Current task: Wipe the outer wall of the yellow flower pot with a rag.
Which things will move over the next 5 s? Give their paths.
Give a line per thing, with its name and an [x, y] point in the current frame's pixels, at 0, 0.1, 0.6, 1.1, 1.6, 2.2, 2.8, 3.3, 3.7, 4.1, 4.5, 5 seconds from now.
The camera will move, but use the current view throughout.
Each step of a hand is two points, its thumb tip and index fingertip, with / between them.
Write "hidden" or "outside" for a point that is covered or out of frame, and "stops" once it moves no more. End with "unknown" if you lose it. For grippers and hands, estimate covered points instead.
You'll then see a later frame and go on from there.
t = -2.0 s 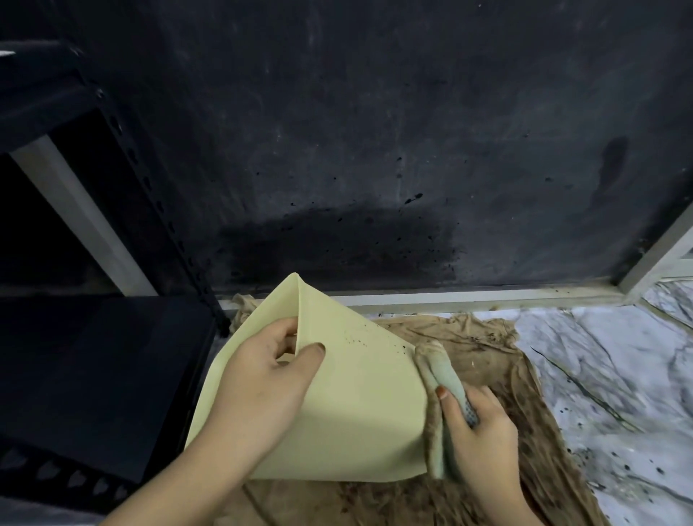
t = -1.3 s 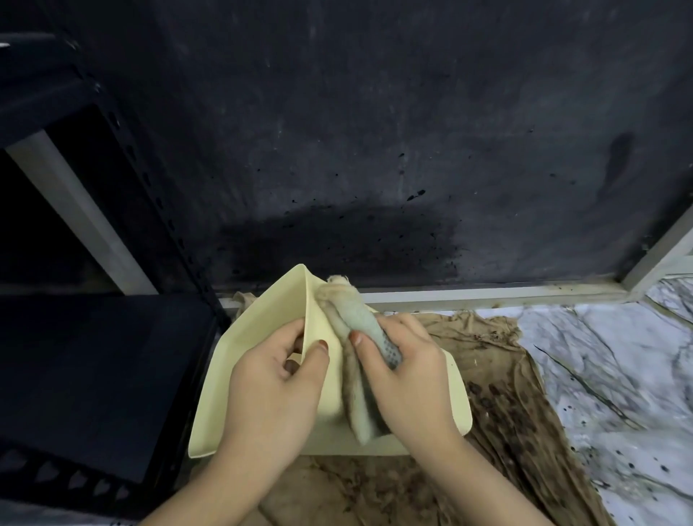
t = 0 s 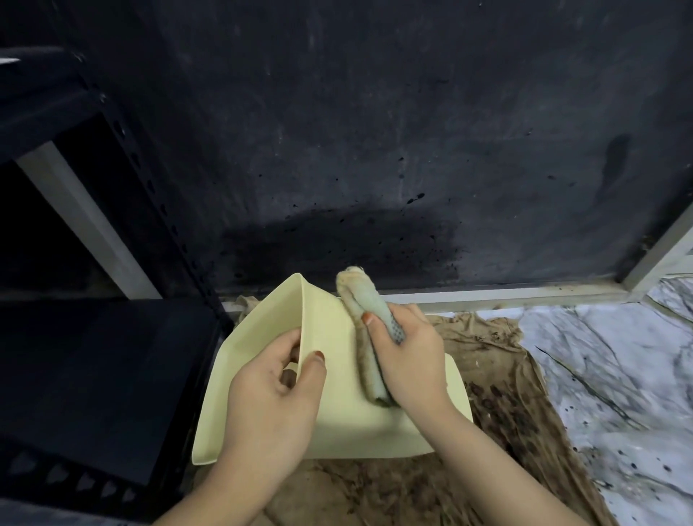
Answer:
yellow plastic flower pot: [332, 388] [332, 388] [334, 389] [333, 393] [347, 384] [344, 382] [347, 378] [370, 376] [404, 388] [406, 391] [407, 402] [398, 410]
pale green rag: [368, 334] [392, 338] [443, 397] [352, 333] [465, 373] [372, 331] [434, 348] [456, 375] [479, 309] [496, 346] [510, 390] [505, 437]
left hand: [319, 349]/[342, 337] [311, 354]/[331, 344] [293, 334]/[309, 332] [326, 352]/[338, 333] [333, 340]/[343, 335] [350, 339]/[359, 329] [334, 329]/[341, 327] [387, 319]/[385, 327] [443, 343]/[430, 347] [400, 312]/[383, 317] [373, 372]/[333, 402] [334, 428]/[321, 438]
right hand: [369, 313]/[363, 317] [391, 320]/[392, 334] [443, 391]/[443, 382] [353, 314]/[347, 303] [466, 357]/[463, 377] [379, 315]/[373, 299] [437, 333]/[438, 356] [449, 359]/[449, 365] [463, 268]/[467, 289] [479, 301]/[493, 321] [500, 342]/[507, 359] [488, 398]/[508, 418]

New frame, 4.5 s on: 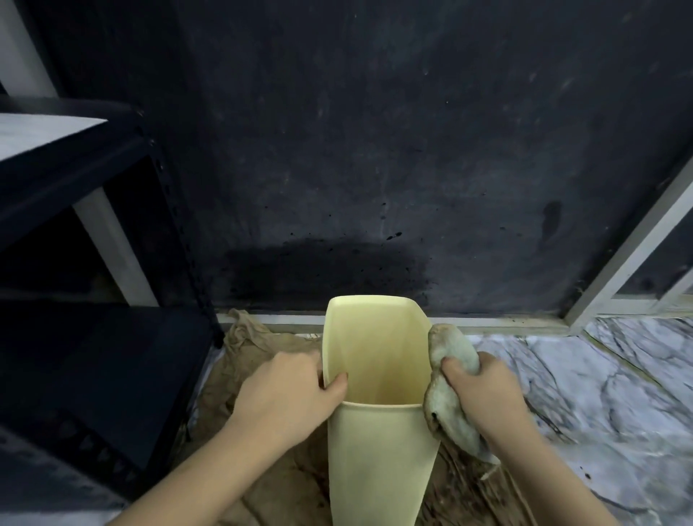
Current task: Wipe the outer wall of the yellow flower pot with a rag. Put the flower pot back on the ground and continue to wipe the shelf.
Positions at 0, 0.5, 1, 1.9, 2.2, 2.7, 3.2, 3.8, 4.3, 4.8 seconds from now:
yellow plastic flower pot: [377, 412] [369, 420] [349, 375] [355, 358] stops
pale green rag: [452, 390] [443, 422] [403, 377] [436, 400] [459, 471] outside [409, 307] outside hidden hidden
left hand: [350, 369]/[319, 389] [317, 412]/[307, 419] [300, 378]/[292, 388] [316, 364]/[304, 350] [306, 473]/[299, 400] outside/[289, 428] [339, 300]/[331, 270] outside unknown
right hand: [446, 354]/[451, 367] [433, 394]/[446, 408] [398, 353]/[404, 362] [417, 370]/[430, 377] [422, 447]/[443, 433] [440, 507]/[458, 475] [391, 291]/[410, 285] outside unknown

